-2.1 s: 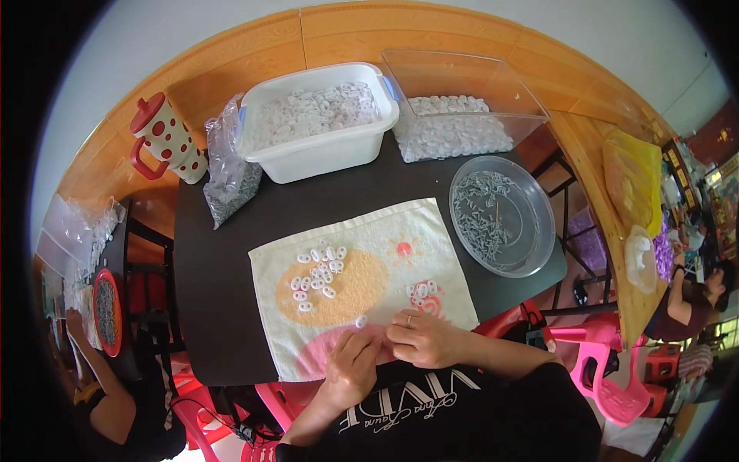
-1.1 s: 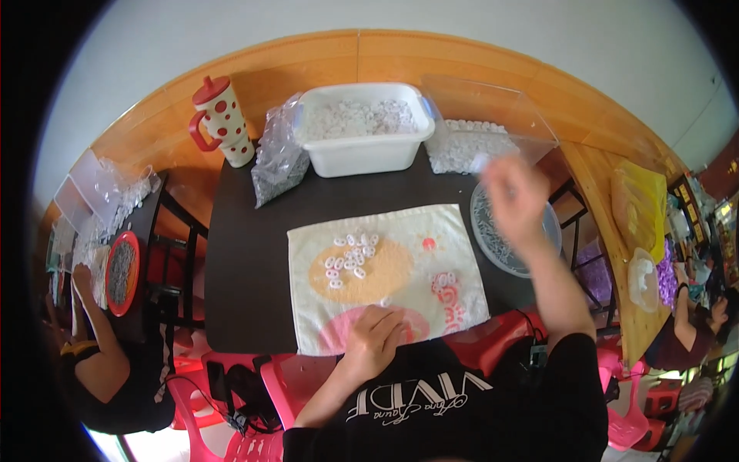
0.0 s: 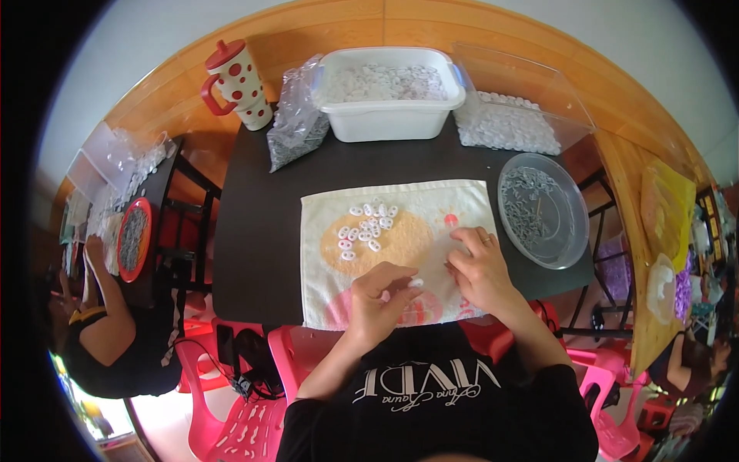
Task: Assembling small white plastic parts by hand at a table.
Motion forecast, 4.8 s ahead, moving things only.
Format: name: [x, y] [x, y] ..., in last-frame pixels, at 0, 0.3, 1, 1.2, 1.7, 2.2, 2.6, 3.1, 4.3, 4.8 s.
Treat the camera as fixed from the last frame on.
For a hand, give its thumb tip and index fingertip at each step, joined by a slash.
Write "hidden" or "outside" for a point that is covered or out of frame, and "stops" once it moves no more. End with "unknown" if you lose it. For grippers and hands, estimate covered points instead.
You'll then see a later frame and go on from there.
small white plastic insert: [416, 283] [417, 281] [420, 276] [420, 275] [416, 282] [421, 283] [422, 285] [425, 279] [416, 280] [376, 274]
left hand: [414, 291]/[414, 275] [401, 281]/[406, 267] [404, 282]/[414, 263] [413, 284]/[421, 268] [414, 290]/[415, 277] [416, 284]/[418, 277] [415, 285]/[418, 279] [416, 286]/[421, 266] [412, 287]/[413, 266] [370, 279]/[371, 270]
right hand: [455, 267]/[453, 259] [444, 272]/[443, 269] [540, 223]/[539, 219] [557, 217]/[555, 210] [538, 210]/[531, 202] [534, 212]/[533, 208] [539, 211]/[539, 206] [440, 274]/[438, 266] [421, 278]/[416, 275] [431, 279]/[420, 270]

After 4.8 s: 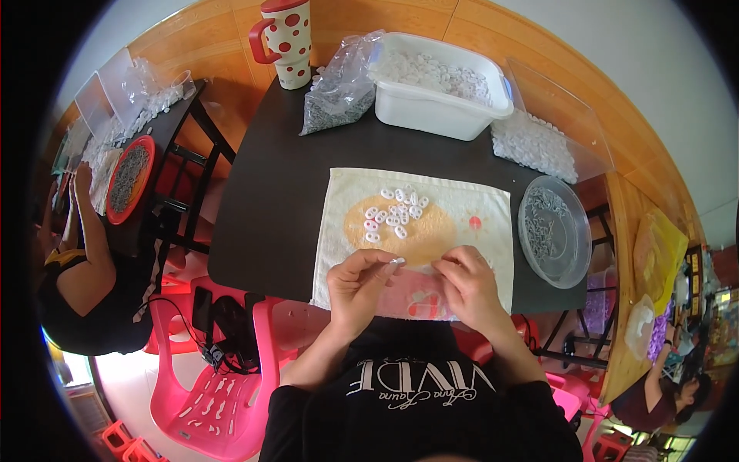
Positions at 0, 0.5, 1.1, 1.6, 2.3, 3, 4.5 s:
small white plastic insert: [397, 262] [416, 271] [432, 286] [431, 285] [431, 283] [423, 278] hidden
white oval plastic shell: hidden [440, 265] [428, 270] [429, 275] [431, 278] hidden hidden
left hand: [389, 266]/[394, 258] [406, 276]/[406, 247] [424, 289]/[428, 258] [424, 288]/[427, 266] [423, 288]/[425, 271] [414, 280]/[420, 270] [409, 295]/[413, 293]
right hand: [446, 277]/[439, 266] [446, 269]/[442, 263] [436, 269]/[433, 266] [437, 272]/[434, 269] [443, 280]/[437, 275] [435, 283]/[431, 277] [426, 298]/[426, 294]

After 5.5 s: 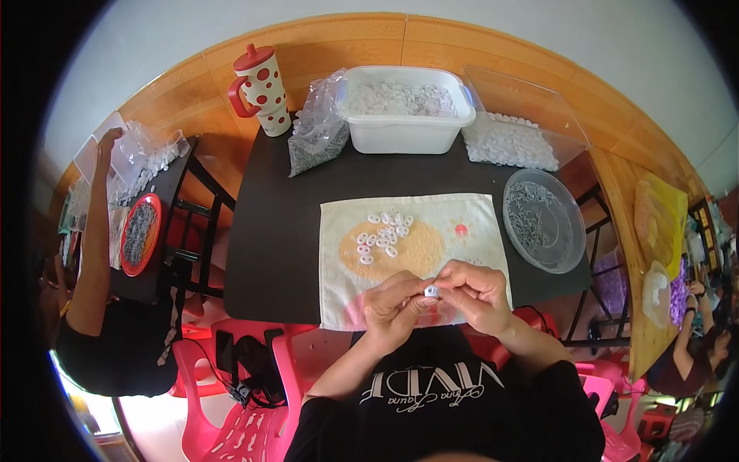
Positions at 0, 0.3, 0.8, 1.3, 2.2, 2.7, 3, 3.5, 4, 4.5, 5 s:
small white plastic insert: [432, 292] [482, 208] hidden hidden hidden hidden hidden hidden hidden hidden hidden
white oval plastic shell: [432, 291] [482, 208] hidden hidden hidden hidden hidden hidden hidden hidden hidden
small white plastic insert: hidden hidden hidden hidden [403, 279] [444, 294] [443, 288] [444, 287] [451, 277] [458, 265] [441, 262]
left hand: [437, 303]/[431, 280] [427, 312]/[425, 281] [419, 301]/[419, 284] [419, 301]/[419, 283] [404, 286]/[401, 269] [438, 295]/[441, 290] [440, 291]/[443, 288] [433, 287]/[437, 285] [380, 240]/[381, 238] [451, 277]/[453, 271] [439, 271]/[441, 264]
right hand: [440, 292]/[436, 291] [496, 209]/[495, 206] [421, 235]/[405, 226] [465, 250]/[448, 241] [413, 274]/[408, 267] [544, 214]/[541, 209] [534, 218]/[531, 215] [536, 218]/[535, 217] [541, 224]/[542, 219] [539, 219]/[538, 215] [467, 256]/[468, 249]

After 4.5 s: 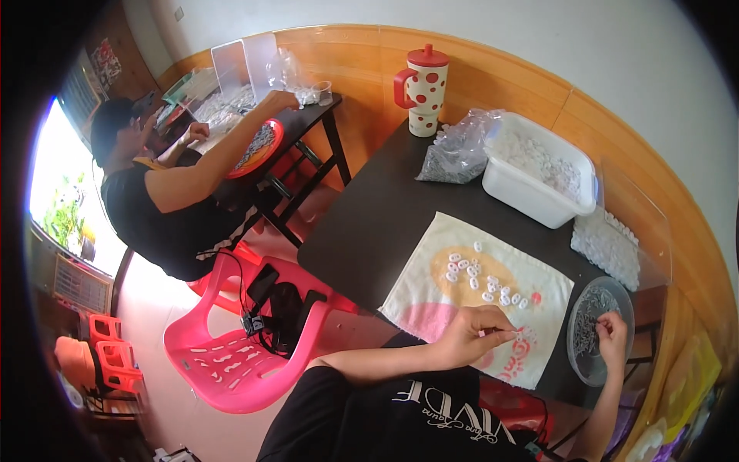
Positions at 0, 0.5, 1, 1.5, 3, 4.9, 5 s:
small white plastic insert: [518, 330] [507, 320] [498, 323] [496, 323] [481, 325] stops
left hand: [507, 337]/[512, 333] [501, 326]/[506, 322] [492, 324]/[499, 317] [490, 325]/[495, 318] [473, 327]/[481, 313] stops
right hand: [599, 328]/[601, 324] [530, 327]/[535, 321] [507, 325]/[514, 316] [503, 322]/[506, 319] [530, 340]/[533, 330] [512, 325]/[511, 319] [519, 324]/[521, 318]

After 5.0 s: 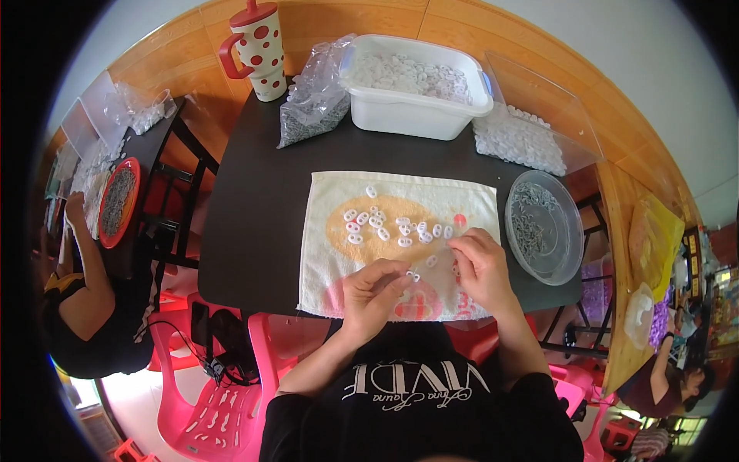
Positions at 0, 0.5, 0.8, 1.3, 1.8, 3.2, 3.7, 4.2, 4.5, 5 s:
white oval plastic shell: hidden [438, 256] [425, 263] [423, 265] [424, 265] [421, 277] hidden hidden hidden hidden
left hand: [407, 280]/[407, 265] [410, 282]/[411, 266] [411, 284]/[413, 264] [409, 283]/[411, 263] [412, 285]/[414, 262] [411, 286]/[416, 270] [406, 281]/[413, 270] [397, 287]/[407, 281] [393, 298]/[406, 291] [393, 308]/[403, 293]
right hand: [453, 256]/[452, 249] [438, 260]/[438, 254] [432, 263]/[431, 257] [431, 266]/[431, 262] [430, 265]/[430, 261] [429, 286]/[426, 273] [426, 283]/[421, 276] [422, 292]/[420, 284] [421, 311]/[421, 300] [417, 314]/[421, 305]

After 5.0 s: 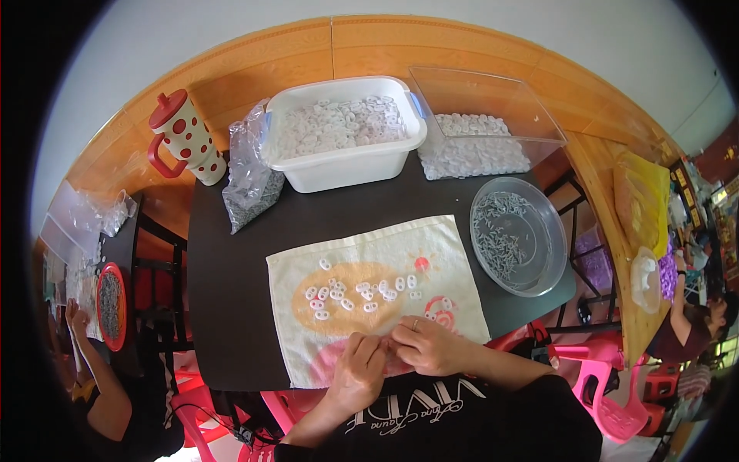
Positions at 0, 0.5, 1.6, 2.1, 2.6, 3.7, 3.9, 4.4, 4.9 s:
small white plastic insert: hidden hidden hidden [402, 314] hidden [406, 333] [408, 334] [410, 326] [406, 328]
left hand: [380, 362]/[385, 347] [381, 355]/[388, 339] [362, 345]/[354, 327] [385, 330]/[388, 319] [380, 329]/[386, 310] [398, 336]/[401, 329] [400, 336]/[403, 327] [405, 334]/[408, 323] [404, 334]/[400, 316]
right hand: [405, 363]/[406, 353] [429, 315]/[429, 320] [400, 295]/[394, 287] [404, 318]/[408, 319] [412, 321]/[400, 320] [538, 234]/[536, 228] [527, 234]/[526, 227] [526, 238]/[523, 229] [413, 319]/[413, 313]

